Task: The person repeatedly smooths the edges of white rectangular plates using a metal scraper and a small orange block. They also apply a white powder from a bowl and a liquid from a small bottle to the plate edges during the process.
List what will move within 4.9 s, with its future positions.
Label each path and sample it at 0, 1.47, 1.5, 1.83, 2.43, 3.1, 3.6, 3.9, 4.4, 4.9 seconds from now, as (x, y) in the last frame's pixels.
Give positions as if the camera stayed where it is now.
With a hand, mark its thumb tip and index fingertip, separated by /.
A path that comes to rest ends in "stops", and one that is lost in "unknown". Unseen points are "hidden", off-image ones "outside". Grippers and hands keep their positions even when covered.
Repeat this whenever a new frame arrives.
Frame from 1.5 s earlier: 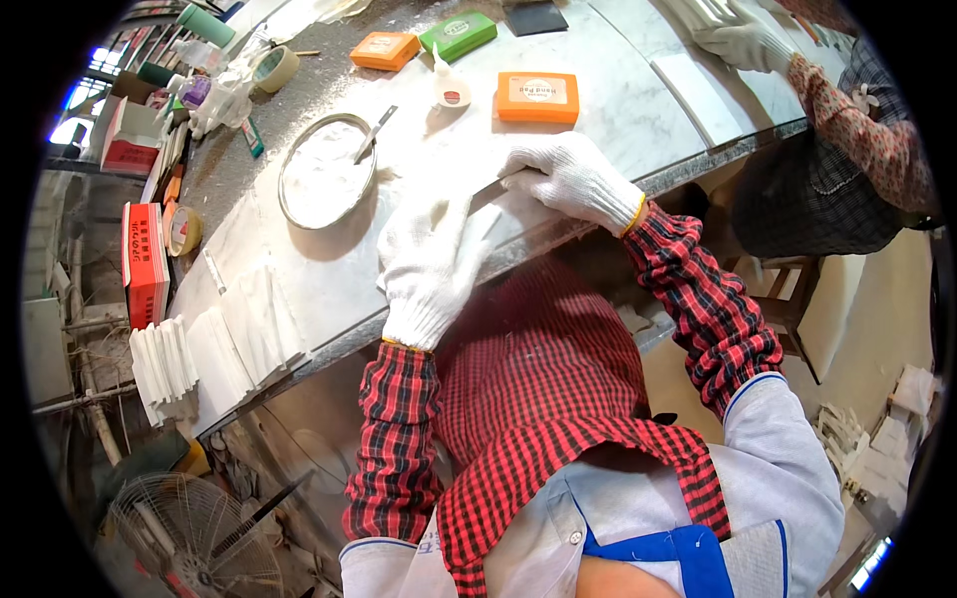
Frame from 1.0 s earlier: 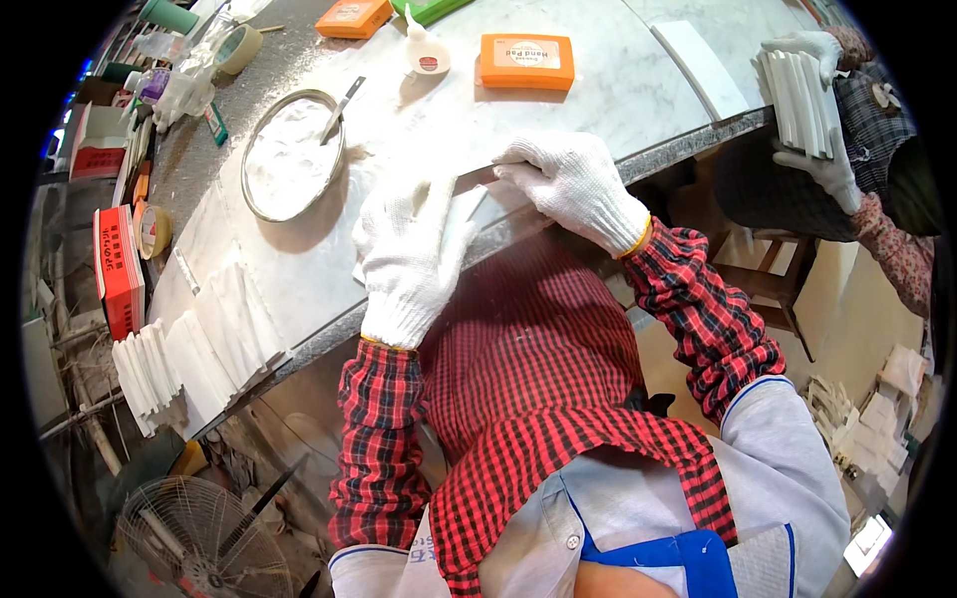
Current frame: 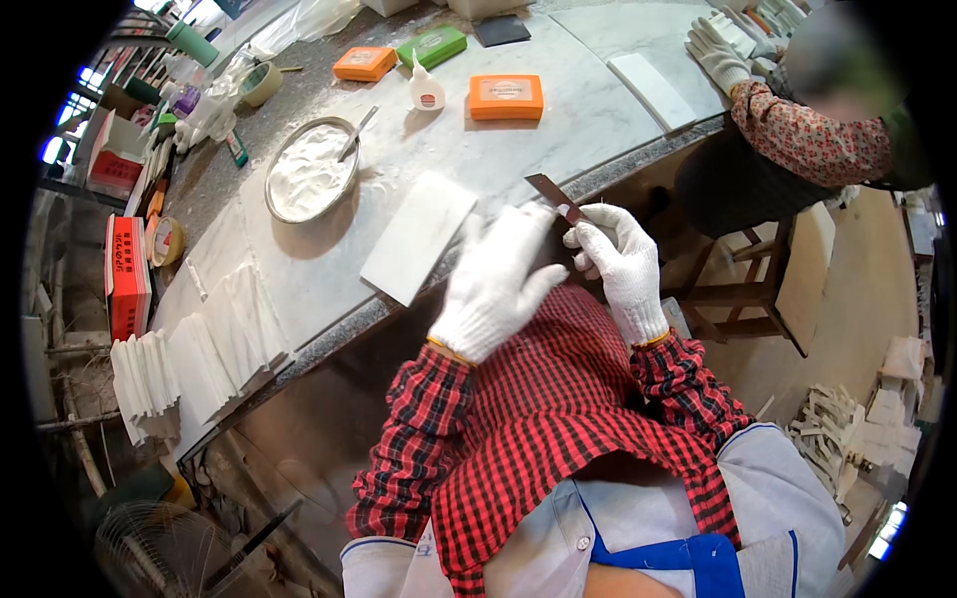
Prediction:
white rectangular marble plate: (419, 238) (419, 238) (419, 238) (419, 238) (431, 235) (433, 234) (395, 230) (407, 222) (413, 226) (423, 238)
flat metal scraper blade: (556, 199) (522, 292) (523, 291) (540, 210) (476, 187) (492, 199) (529, 185) (453, 179) (435, 166) (471, 168)
left hand: (564, 276)/(550, 208) (524, 300)/(522, 278) (524, 303)/(523, 280) (542, 312)/(534, 288) (458, 250)/(446, 186) (466, 275)/(448, 193) (376, 252)/(377, 202) (413, 236)/(412, 204) (417, 233)/(419, 207) (420, 255)/(427, 225)
right hand: (584, 227)/(580, 214) (544, 300)/(543, 302) (545, 299)/(544, 301) (564, 227)/(556, 217) (504, 178)/(484, 171) (526, 213)/(515, 202) (553, 211)/(535, 197) (475, 197)/(450, 190) (467, 189)/(443, 185) (511, 166)/(487, 158)

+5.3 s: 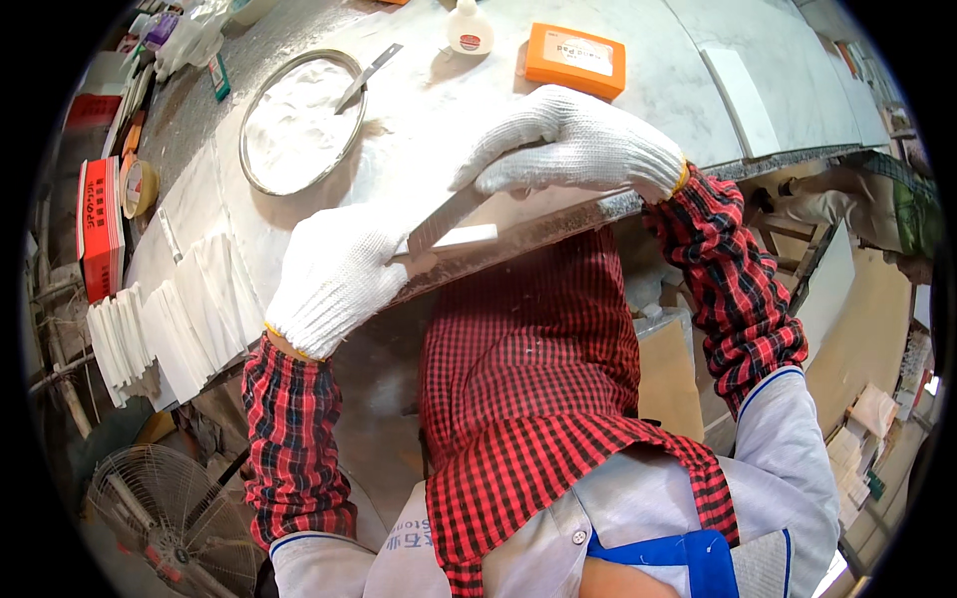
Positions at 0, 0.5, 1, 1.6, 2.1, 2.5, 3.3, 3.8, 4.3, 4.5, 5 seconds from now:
white rectangular marble plate: (416, 221) (425, 217) (378, 251) (440, 250) (579, 284) (575, 292) (545, 262) (546, 259) (560, 220) (589, 197) (594, 182)
flat metal scraper blade: (449, 217) (627, 210) (411, 119) (353, 131) (353, 131) (353, 131) (353, 131) (353, 131) (353, 131) (353, 131) hidden
orange sanding block: (574, 61) (574, 61) (574, 61) (574, 61) (574, 61) (574, 61) (564, 56) (598, 174) (687, 244) (690, 254) (663, 230)
left hand: (407, 254)/(397, 235) (421, 255)/(415, 238) (342, 254)/(371, 225) (448, 276)/(439, 230) (541, 262)/(512, 198) (573, 285)/(570, 246) (533, 244)/(537, 222) (543, 245)/(533, 227) (571, 211)/(563, 168) (609, 205)/(626, 158) (613, 203)/(635, 158)
right hand: (490, 186)/(458, 174) (665, 200)/(636, 179) (464, 107)/(439, 94) (448, 230)/(468, 119) (640, 220)/(588, 166) (641, 193)/(552, 195) (562, 76)/(571, 31) (596, 200)/(616, 144) (714, 256)/(700, 218) (717, 264)/(699, 230) (694, 242)/(663, 211)

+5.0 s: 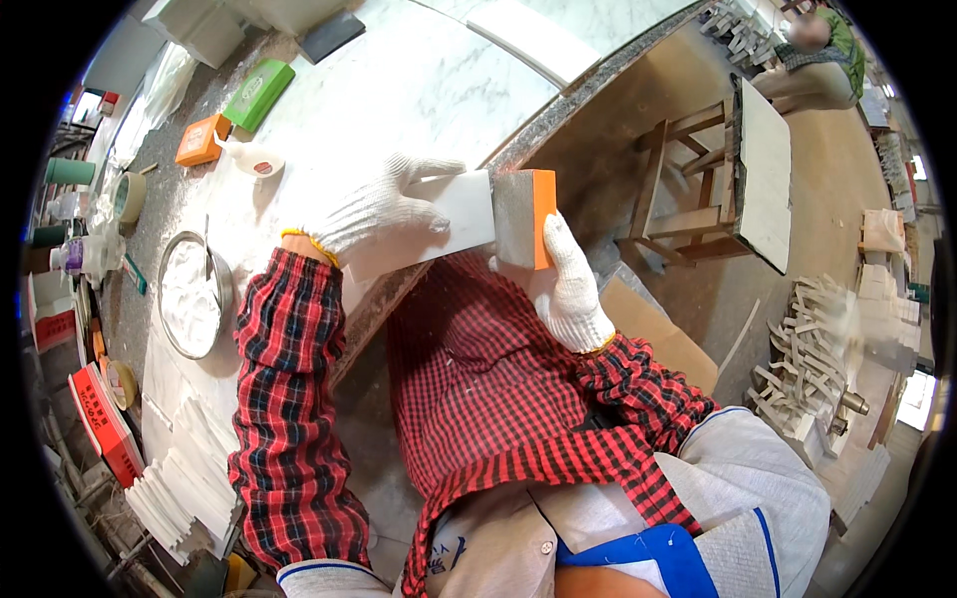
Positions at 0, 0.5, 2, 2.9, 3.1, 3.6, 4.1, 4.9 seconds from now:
white rectangular marble plate: (426, 218) (430, 225) (426, 244) (430, 240) (430, 238) (357, 277) (375, 327) (383, 328)
orange sanding block: (525, 218) (545, 219) (524, 273) (506, 228) (516, 257) (408, 128) (399, 121) (399, 121)
left hand: (443, 231)/(454, 170) (453, 261)/(450, 174) (443, 252)/(458, 194) (437, 256)/(453, 189) (440, 252)/(457, 190) (404, 279)/(285, 224) (410, 322)/(306, 261) (349, 330)/(325, 286)
right hand: (556, 214)/(520, 198) (583, 213)/(533, 207) (511, 296)/(549, 231) (497, 250)/(527, 186) (508, 282)/(533, 219) (409, 157)/(408, 97) (368, 287)/(364, 245) (400, 214)/(375, 262)

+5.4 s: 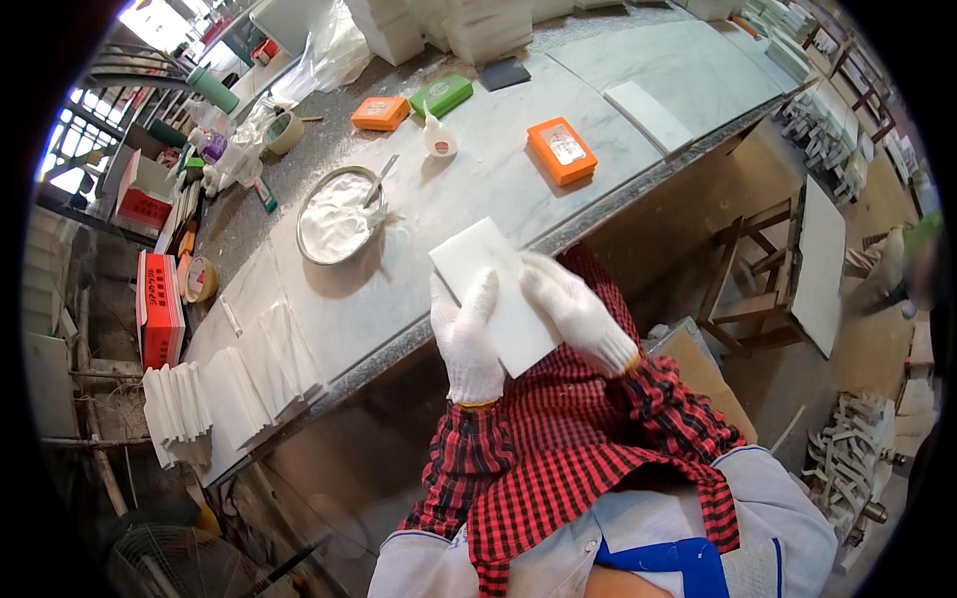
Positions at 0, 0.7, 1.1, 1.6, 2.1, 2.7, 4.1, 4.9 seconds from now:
white rectangular marble plate: (496, 296) (543, 242) (582, 262) (539, 282) (489, 294) (495, 305) (483, 293) (487, 294)
flat metal scraper blade: (375, 214) (375, 214) (375, 214) (375, 214) (375, 214) hidden (464, 239) (466, 244)
left hand: (484, 273)/(466, 247) (475, 256)/(491, 216) (453, 241)/(447, 210) (518, 266)/(478, 227) (474, 291)/(458, 254) (478, 291)/(472, 263) (468, 282)/(459, 253) (474, 287)/(464, 253)
right hand: (529, 274)/(507, 263) (572, 287)/(533, 251) (646, 253)/(560, 247) (584, 276)/(529, 282) (529, 280)/(530, 308) (390, 219)/(391, 212) (480, 252)/(469, 228) (486, 260)/(470, 234)

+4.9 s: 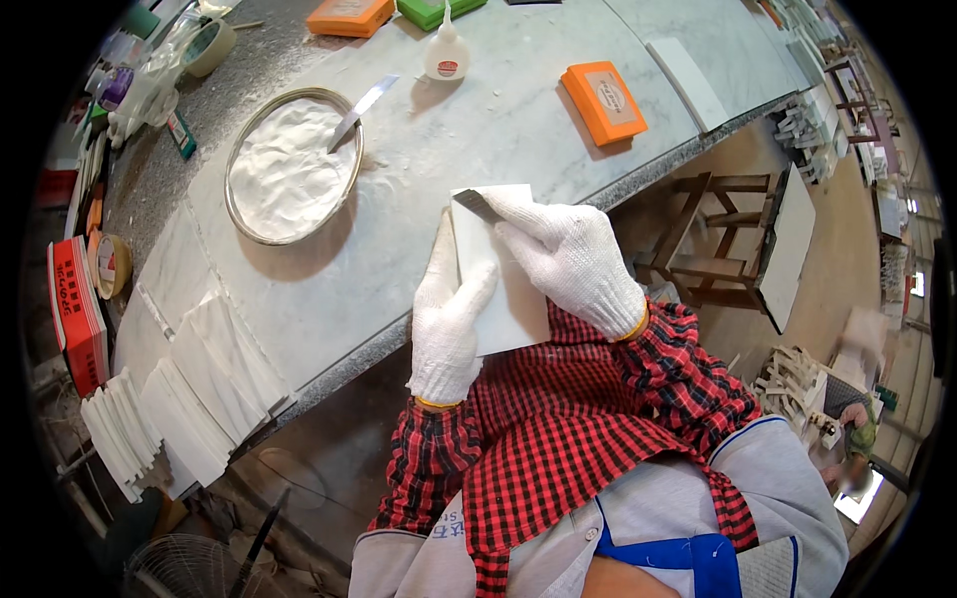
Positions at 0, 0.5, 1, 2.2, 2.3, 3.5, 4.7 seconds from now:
white rectangular marble plate: (501, 271) (496, 270) (500, 261) (592, 263) (592, 268) (535, 300) (687, 75)
flat metal scraper blade: (481, 208) (506, 213) (501, 264) hidden hidden hidden hidden
left hand: (491, 266)/(465, 211) (484, 263)/(463, 208) (451, 237)/(463, 207) (519, 233)/(548, 175) (507, 234)/(534, 175) (433, 285)/(452, 201) (383, 287)/(363, 257)
right hand: (505, 230)/(485, 193) (531, 237)/(508, 198) (545, 281)/(517, 252) (614, 291)/(578, 278) (615, 294)/(579, 282) (595, 375)/(632, 296) (688, 111)/(702, 79)

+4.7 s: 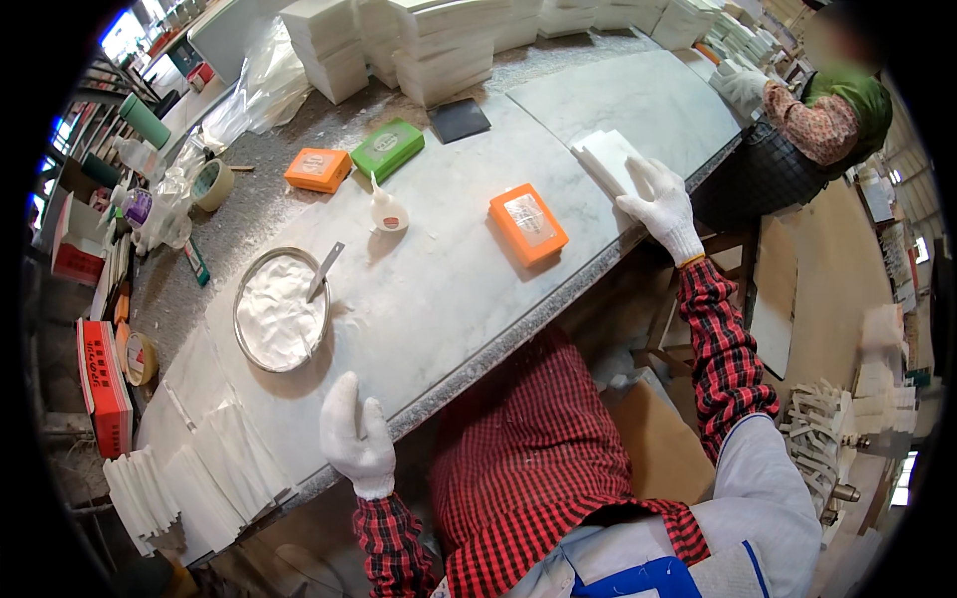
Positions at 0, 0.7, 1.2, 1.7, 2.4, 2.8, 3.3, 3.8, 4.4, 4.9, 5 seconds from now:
flat metal scraper blade: hidden (314, 335) (314, 335) (314, 335) (314, 335) (314, 335) (314, 335) (314, 335) (316, 326) (311, 318) (316, 315)
white rectangular marble plate: (239, 456) (239, 456) (239, 456) (226, 457) (459, 403) (461, 414) (434, 434) (361, 425) (354, 426) stops
left hand: (365, 404)/(347, 380) (371, 399)/(350, 381) (258, 466)/(194, 461) (253, 465)/(190, 463) (461, 445)/(399, 382) (436, 428)/(406, 382) (440, 443)/(396, 391) (361, 442)/(310, 398) (350, 444)/(303, 400) (347, 436)/(299, 421) (345, 439)/(301, 424)
right hand: (624, 200)/(633, 162) (621, 182)/(627, 151) (589, 308)/(587, 282) (573, 366)/(564, 348) (500, 355)/(467, 349) (502, 363)/(460, 360) (441, 382)/(405, 383) (380, 361)/(373, 313) (331, 315)/(322, 297) (330, 304)/(322, 293) (335, 302)/(329, 293)

